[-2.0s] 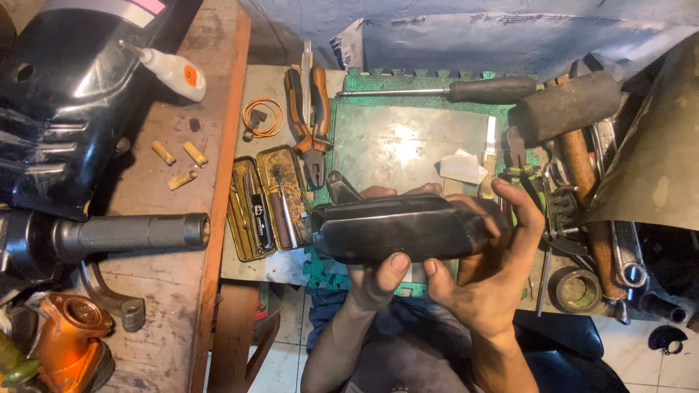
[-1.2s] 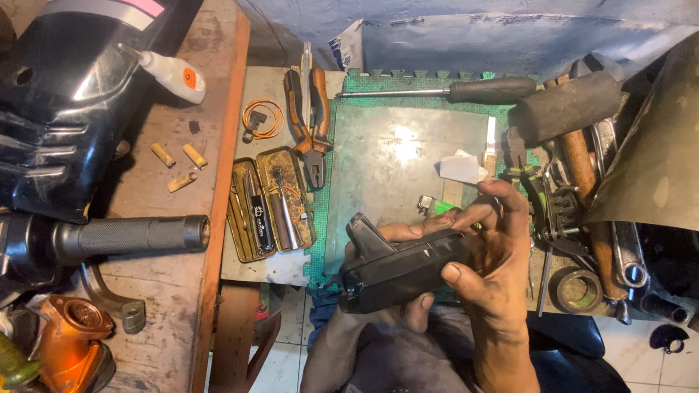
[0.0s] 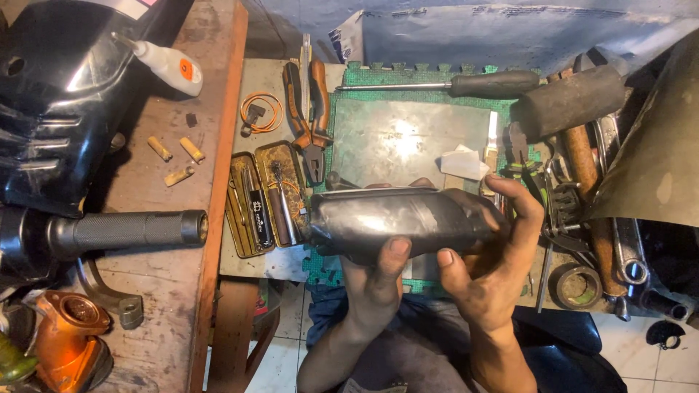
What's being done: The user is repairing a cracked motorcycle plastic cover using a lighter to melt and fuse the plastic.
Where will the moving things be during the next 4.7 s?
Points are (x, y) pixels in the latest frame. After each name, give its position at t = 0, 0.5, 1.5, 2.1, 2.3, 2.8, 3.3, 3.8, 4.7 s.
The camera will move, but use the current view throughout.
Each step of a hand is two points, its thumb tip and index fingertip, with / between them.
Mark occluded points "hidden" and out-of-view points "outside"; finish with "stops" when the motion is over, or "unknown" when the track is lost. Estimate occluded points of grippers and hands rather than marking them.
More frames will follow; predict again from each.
black plastic motorcycle cover: (402, 221) (396, 237) (402, 279) (396, 264) (395, 257) (388, 265) (390, 283) (386, 273) (413, 203)
left hand: (400, 245)/(382, 194) (417, 258)/(394, 198) (423, 304)/(429, 255) (411, 292)/(411, 234) (412, 289)/(411, 229) (413, 286)/(400, 231) (409, 304)/(386, 251) (417, 285)/(395, 237) (432, 237)/(430, 191)
right hand: (435, 247)/(499, 181) (434, 255)/(501, 188) (455, 292)/(439, 236) (458, 242)/(463, 212) (409, 294)/(413, 266) (404, 287)/(433, 249) (406, 273)/(486, 227) (413, 277)/(442, 246) (410, 239)/(457, 198)

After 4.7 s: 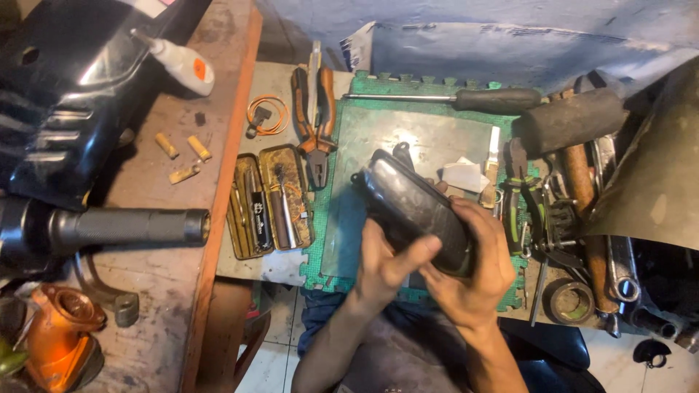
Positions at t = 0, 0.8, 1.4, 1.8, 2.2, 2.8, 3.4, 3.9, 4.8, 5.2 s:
black plastic motorcycle cover: (417, 210) (420, 210) (410, 220) (353, 208) (371, 206) (382, 210) (382, 211) (369, 207) (366, 244) (368, 248)
green lighter: (461, 215) (461, 215) (461, 215) (442, 217) (444, 233) (435, 252) (426, 255) (423, 256) (421, 235) (420, 225)
left hand: (435, 243)/(433, 198) (393, 204)/(404, 202) (351, 219)/(367, 188) (329, 202)/(363, 177) (355, 193)/(394, 190) (385, 235)/(389, 178) (386, 238)/(373, 173) (371, 232)/(372, 166) (376, 271)/(370, 214) (382, 283)/(374, 223)
right hand: (412, 245)/(461, 206) (404, 241)/(461, 208) (426, 262)/(434, 215) (421, 252)/(434, 214) (460, 228)/(456, 202) (451, 236)/(451, 226) (437, 239)/(433, 232) (429, 250)/(425, 242) (405, 257)/(398, 223) (396, 282)/(403, 237)

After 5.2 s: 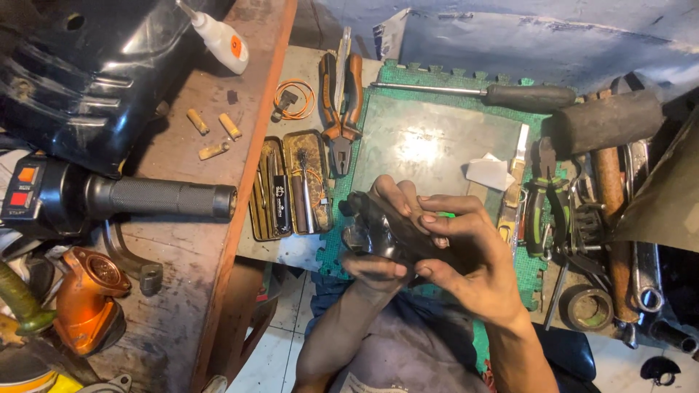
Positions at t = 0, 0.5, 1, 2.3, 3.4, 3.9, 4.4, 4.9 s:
black plastic motorcycle cover: (393, 236) (392, 227) (397, 229) (410, 227) stops
left hand: (406, 271)/(401, 212) (400, 259)/(401, 207) (400, 249)/(404, 205) (410, 245)/(418, 222) (394, 250)/(412, 197) (395, 244)/(407, 217) (387, 251)/(418, 209) (394, 257)/(418, 210)
right hand: (419, 272)/(429, 227) (422, 243)/(423, 226) (429, 240)/(429, 221) (432, 228)/(424, 189) (424, 247)/(424, 214) (431, 244)/(428, 220) (431, 245)/(436, 221) (416, 251)/(437, 234)

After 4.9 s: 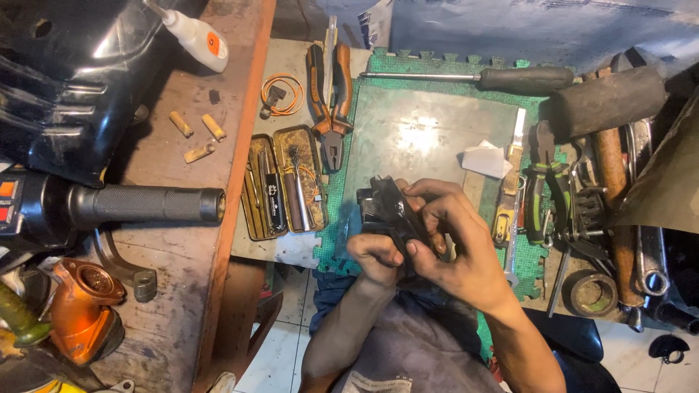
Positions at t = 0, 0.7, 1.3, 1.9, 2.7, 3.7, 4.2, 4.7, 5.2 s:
black plastic motorcycle cover: (398, 224) (417, 232) (444, 211) (437, 233) (396, 185) (411, 198) (407, 196) (398, 207) (425, 216)
green lighter: (440, 211) (440, 211) (440, 211) (440, 211) (464, 228) (472, 231) (457, 239) (467, 197) (468, 201)
left hand: (388, 252)/(410, 203) (414, 263)/(404, 207) (436, 255)/(418, 206) (405, 223)/(427, 200) (385, 179)/(389, 140) (415, 205)/(398, 154) (410, 203)/(396, 153) (369, 181)/(391, 155) (400, 208)/(413, 174)
right hand: (409, 246)/(430, 228) (437, 267)/(469, 212) (480, 231)/(513, 150) (441, 233)/(461, 194) (461, 234)/(446, 204) (469, 225)/(479, 203) (449, 233)/(457, 218) (454, 198)/(469, 171) (421, 247)/(424, 175)

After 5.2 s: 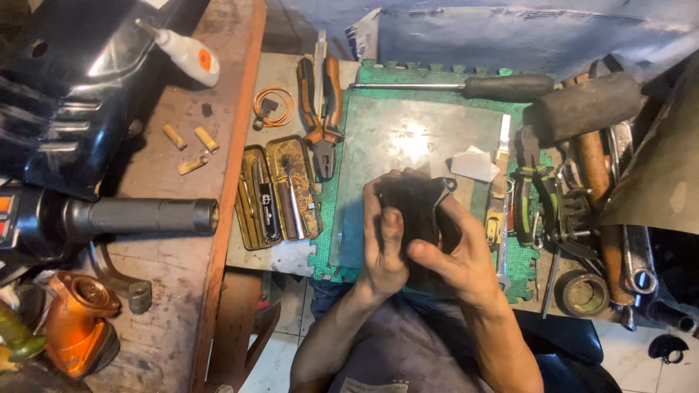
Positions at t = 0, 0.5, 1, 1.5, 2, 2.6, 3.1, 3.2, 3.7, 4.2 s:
black plastic motorcycle cover: (415, 221) (418, 234) (404, 223) (410, 228) (428, 243) (418, 247) (432, 243) (433, 243) (429, 237) (430, 234)
left hand: (391, 213)/(403, 180) (409, 236)/(406, 195) (371, 206)/(395, 183) (394, 225)/(391, 191) (423, 247)/(412, 208) (388, 209)/(424, 206) (409, 231)/(442, 207) (411, 234)/(438, 202) (429, 245)/(438, 195) (409, 228)/(428, 202)
right hand: (411, 251)/(413, 180) (436, 225)/(417, 206) (402, 254)/(407, 182) (427, 228)/(418, 203) (445, 236)/(430, 205) (486, 202)/(446, 181) (449, 220)/(453, 193) (450, 221)/(456, 194) (457, 226)/(464, 197) (446, 219)/(455, 192)

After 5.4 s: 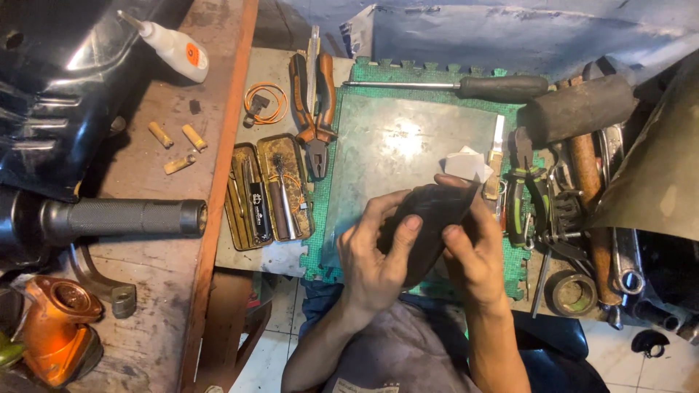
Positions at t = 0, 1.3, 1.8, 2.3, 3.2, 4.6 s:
black plastic motorcycle cover: (430, 227) (433, 219) (425, 236) (435, 201) (411, 226) (396, 238)
left hand: (413, 216)/(409, 195) (422, 237)/(404, 186) (414, 247)/(419, 208) (412, 231)/(386, 164) (418, 209)/(409, 185) (402, 254)/(403, 188)
right hand: (448, 231)/(441, 184) (436, 237)/(464, 175) (466, 225)/(455, 212) (464, 232)/(481, 194) (409, 270)/(428, 245) (445, 226)/(452, 198)

